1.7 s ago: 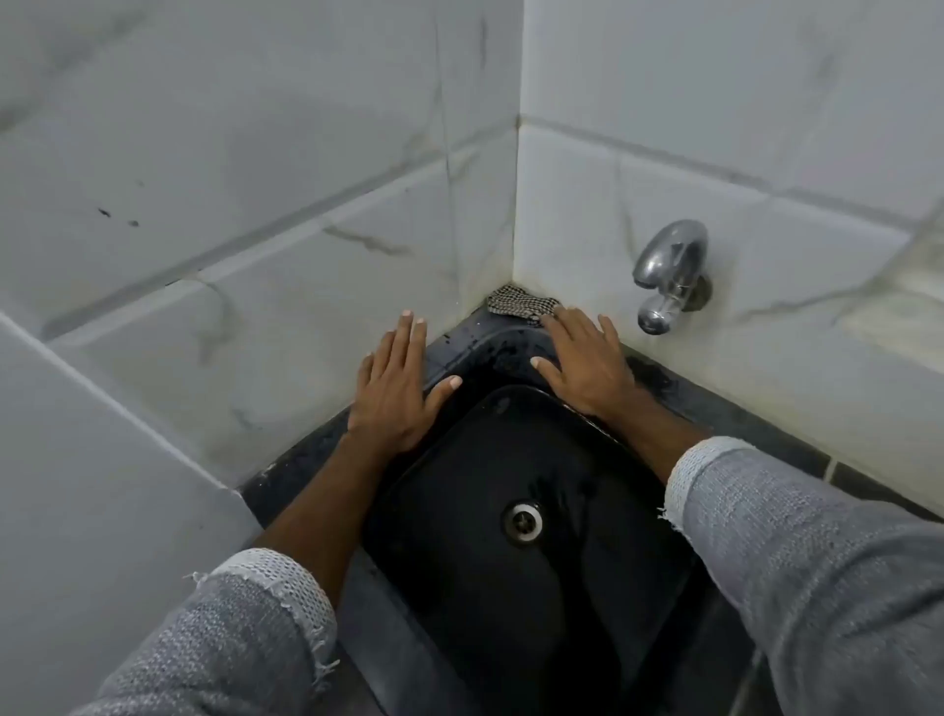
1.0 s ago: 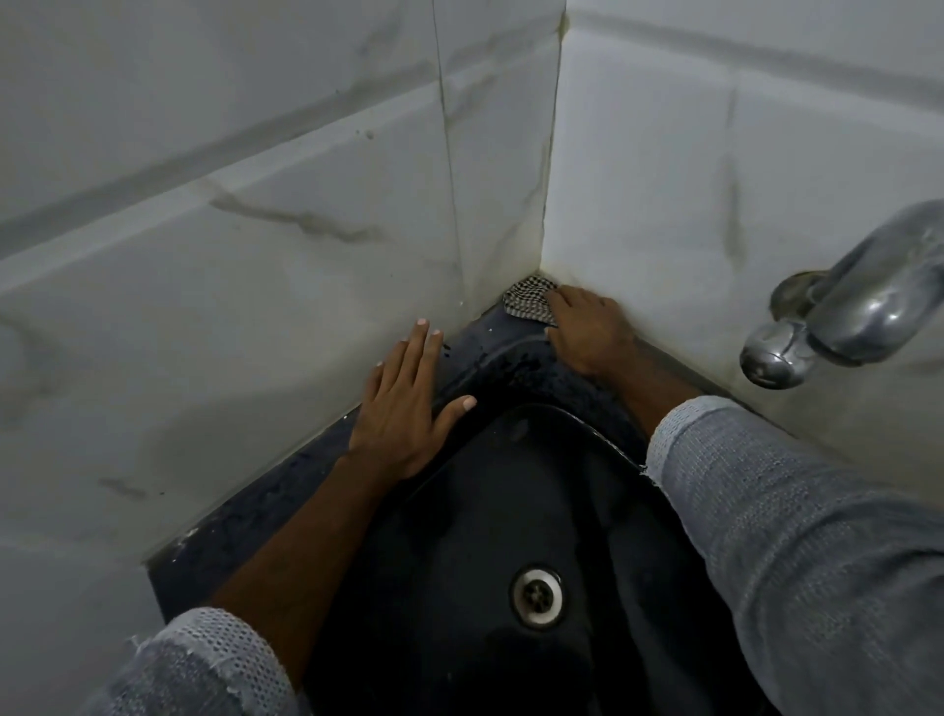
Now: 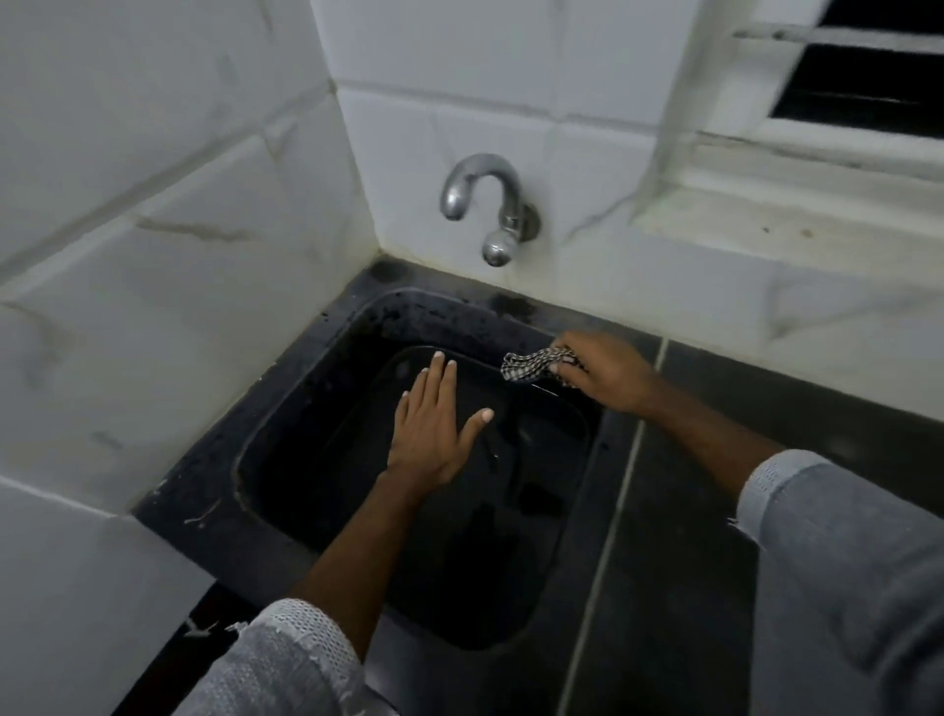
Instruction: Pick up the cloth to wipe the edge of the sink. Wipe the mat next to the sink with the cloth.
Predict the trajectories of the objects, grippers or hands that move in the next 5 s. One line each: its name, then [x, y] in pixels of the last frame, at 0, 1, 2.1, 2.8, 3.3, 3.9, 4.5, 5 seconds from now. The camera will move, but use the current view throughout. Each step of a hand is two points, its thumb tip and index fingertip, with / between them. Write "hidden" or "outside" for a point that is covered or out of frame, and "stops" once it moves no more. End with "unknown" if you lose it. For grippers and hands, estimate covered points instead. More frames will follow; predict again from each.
black-and-white checkered cloth: [537, 363] outside outside outside outside outside outside outside
left hand: [487, 408]/[449, 361] outside outside outside stops
right hand: [555, 366]/[556, 353] outside outside outside outside outside outside outside

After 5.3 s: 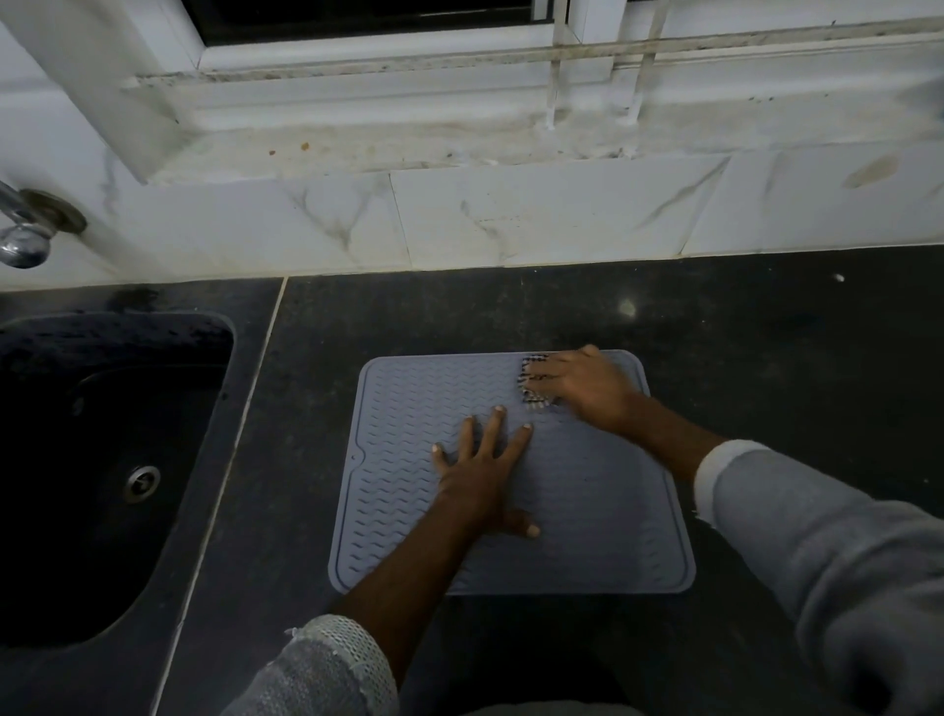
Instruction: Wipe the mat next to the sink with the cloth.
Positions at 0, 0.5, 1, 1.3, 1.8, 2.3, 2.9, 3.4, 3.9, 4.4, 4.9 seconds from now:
black-and-white checkered cloth: [537, 381] [500, 382] [486, 380] [539, 377] [540, 376] [503, 367] [498, 369] [511, 380] [504, 381] [489, 380] [493, 381]
left hand: [533, 533]/[527, 423] [532, 533]/[528, 424] [532, 531]/[528, 422] [532, 532]/[528, 422] [534, 532]/[528, 422] [486, 530]/[486, 421] [486, 529]/[484, 422] [486, 530]/[484, 422] [485, 529]/[483, 422] [484, 531]/[483, 423] [451, 537]/[453, 428]
right hand: [549, 393]/[523, 377] [514, 385]/[497, 371] [493, 385]/[480, 369] [548, 379]/[525, 369] [557, 391]/[526, 373] [515, 369]/[492, 353] [509, 374]/[485, 362] [517, 382]/[493, 374] [517, 391]/[489, 378] [508, 390]/[472, 377] [506, 386]/[477, 371]

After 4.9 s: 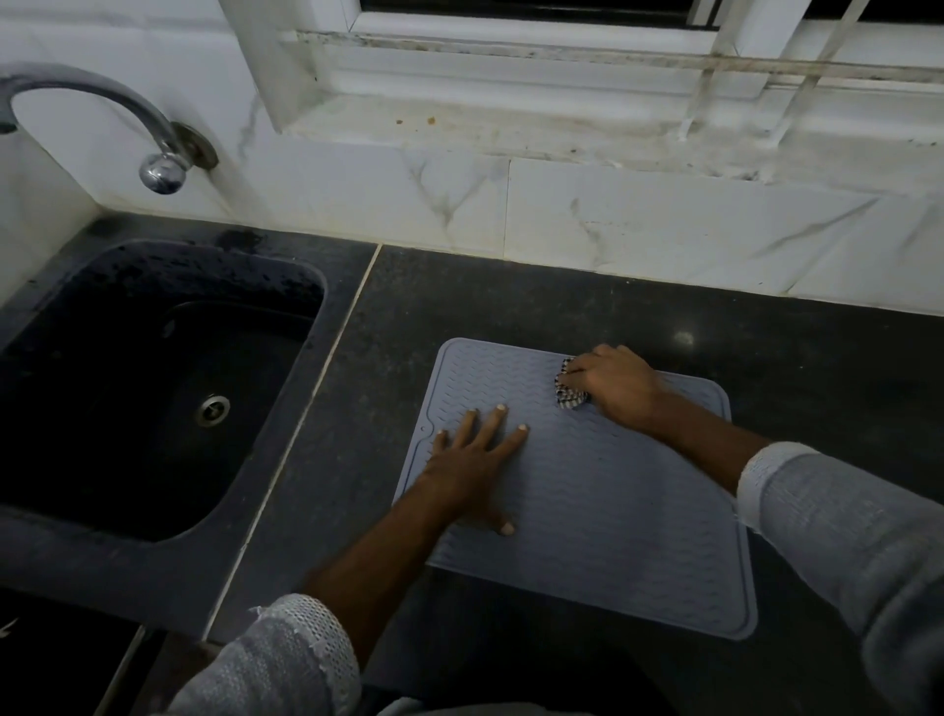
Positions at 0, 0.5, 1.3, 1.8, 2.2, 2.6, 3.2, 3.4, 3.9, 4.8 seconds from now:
black-and-white checkered cloth: [571, 384] [518, 373] [533, 376] [531, 376] [492, 368] [475, 355] [450, 349] [459, 359] [493, 366] [443, 384]
right hand: [583, 391]/[555, 370] [529, 387]/[507, 366] [542, 380]/[519, 364] [544, 388]/[520, 368] [503, 378]/[478, 358] [490, 366]/[466, 347] [468, 361]/[440, 341] [473, 374]/[448, 352] [501, 383]/[486, 355] [457, 392]/[432, 373]

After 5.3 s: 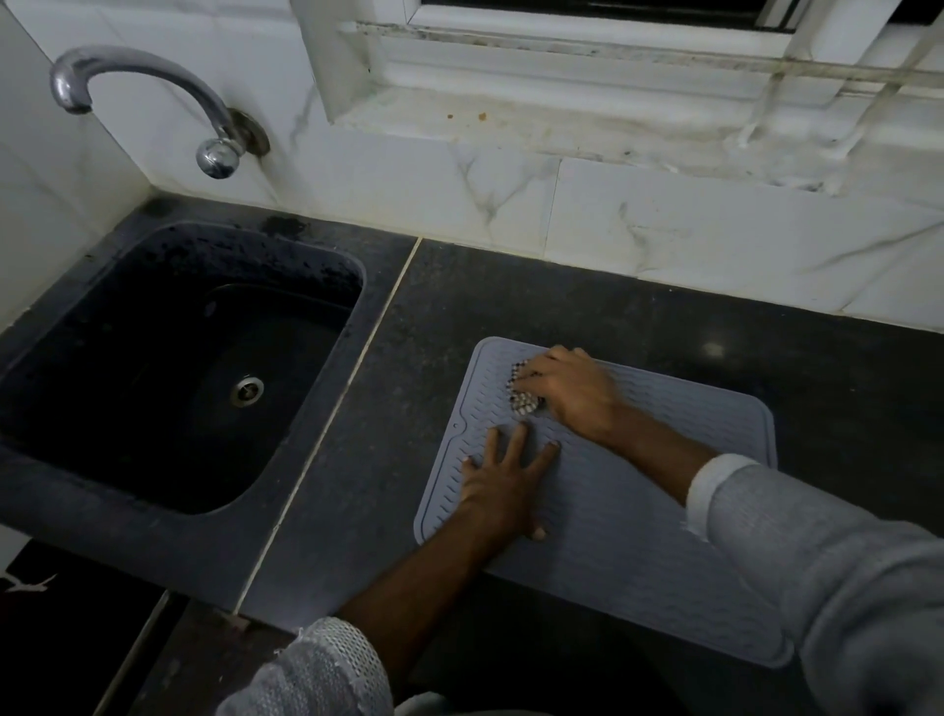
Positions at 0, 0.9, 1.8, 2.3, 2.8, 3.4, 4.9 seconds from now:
black-and-white checkered cloth: [524, 388] [540, 393] [587, 409] [591, 409] [607, 415] [615, 419] [592, 411]
left hand: [539, 536]/[555, 440] [539, 534]/[555, 438] [538, 535]/[554, 439] [587, 554]/[613, 466] stops
right hand: [537, 395]/[512, 375] [554, 408]/[526, 383] [607, 428]/[575, 403] [609, 426]/[586, 392] [617, 426]/[593, 406] [627, 433]/[603, 410] [606, 423]/[581, 405]

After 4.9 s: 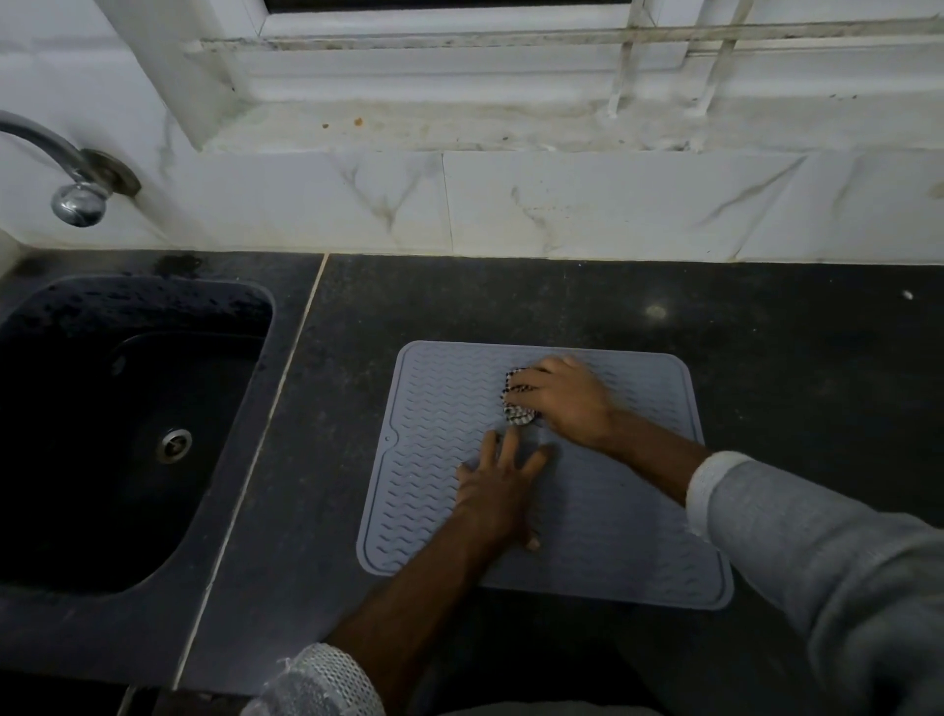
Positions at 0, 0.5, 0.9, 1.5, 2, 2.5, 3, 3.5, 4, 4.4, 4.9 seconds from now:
black-and-white checkered cloth: [519, 397] [570, 402] [563, 391] [572, 390] [604, 396] [609, 403] [614, 406] [583, 403] [563, 402] [602, 404] [598, 398]
left hand: [532, 541]/[549, 443] [534, 540]/[545, 447] [578, 536]/[591, 445] [576, 540]/[592, 447] [575, 539]/[589, 447] [574, 541]/[585, 448] [574, 540]/[586, 449] [575, 541]/[586, 447] [575, 543]/[588, 446] [581, 539]/[588, 446] [605, 542]/[623, 446]
right hand: [534, 407]/[508, 393] [590, 428]/[564, 399] [572, 395]/[555, 375] [582, 400]/[563, 380] [616, 400]/[595, 385] [621, 414]/[595, 396] [622, 422]/[601, 399] [596, 418]/[574, 395] [578, 424]/[556, 402] [624, 418]/[593, 393] [611, 405]/[589, 384]

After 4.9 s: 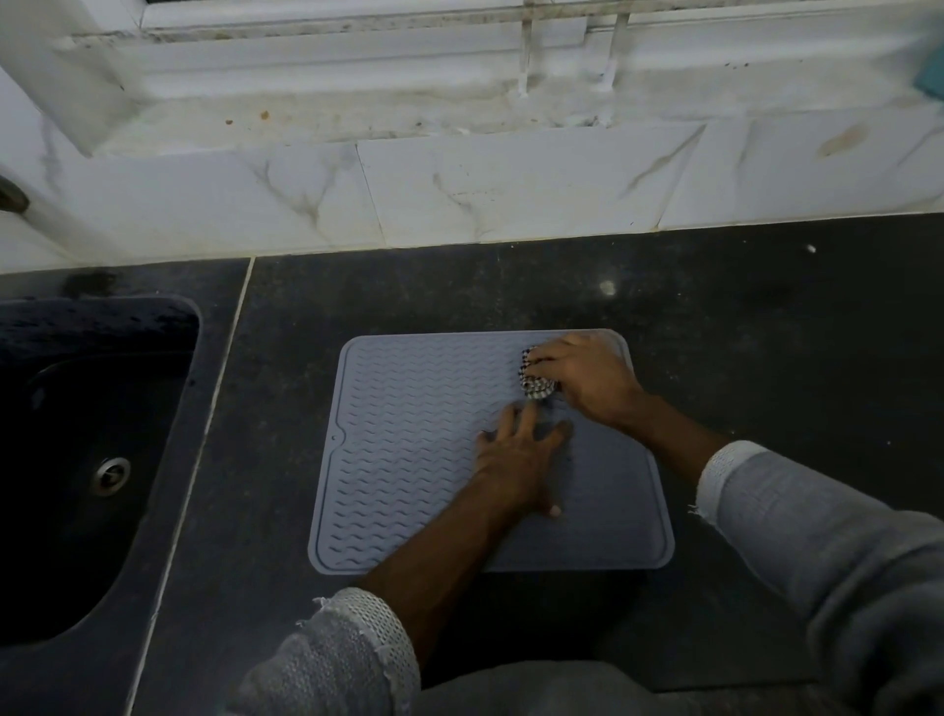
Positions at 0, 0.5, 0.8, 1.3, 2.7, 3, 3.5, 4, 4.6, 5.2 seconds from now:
black-and-white checkered cloth: [537, 375] [558, 369] [587, 377] [591, 376] [613, 385] [564, 383] [581, 381] [601, 391] [585, 391] [520, 396]
left hand: [554, 512]/[564, 418] [553, 512]/[563, 418] [553, 513]/[563, 420] [554, 513]/[563, 418] [556, 508]/[563, 423] [558, 511]/[564, 424] [557, 509]/[564, 423] [557, 508]/[563, 423] [557, 506]/[560, 424] [529, 523]/[522, 432]
right hand: [549, 380]/[527, 362] [575, 379]/[553, 362] [603, 398]/[578, 374] [604, 398]/[580, 375] [633, 417]/[605, 389] [580, 395]/[558, 377] [603, 394]/[575, 373] [625, 408]/[595, 385] [614, 418]/[577, 394] [532, 409]/[505, 390]

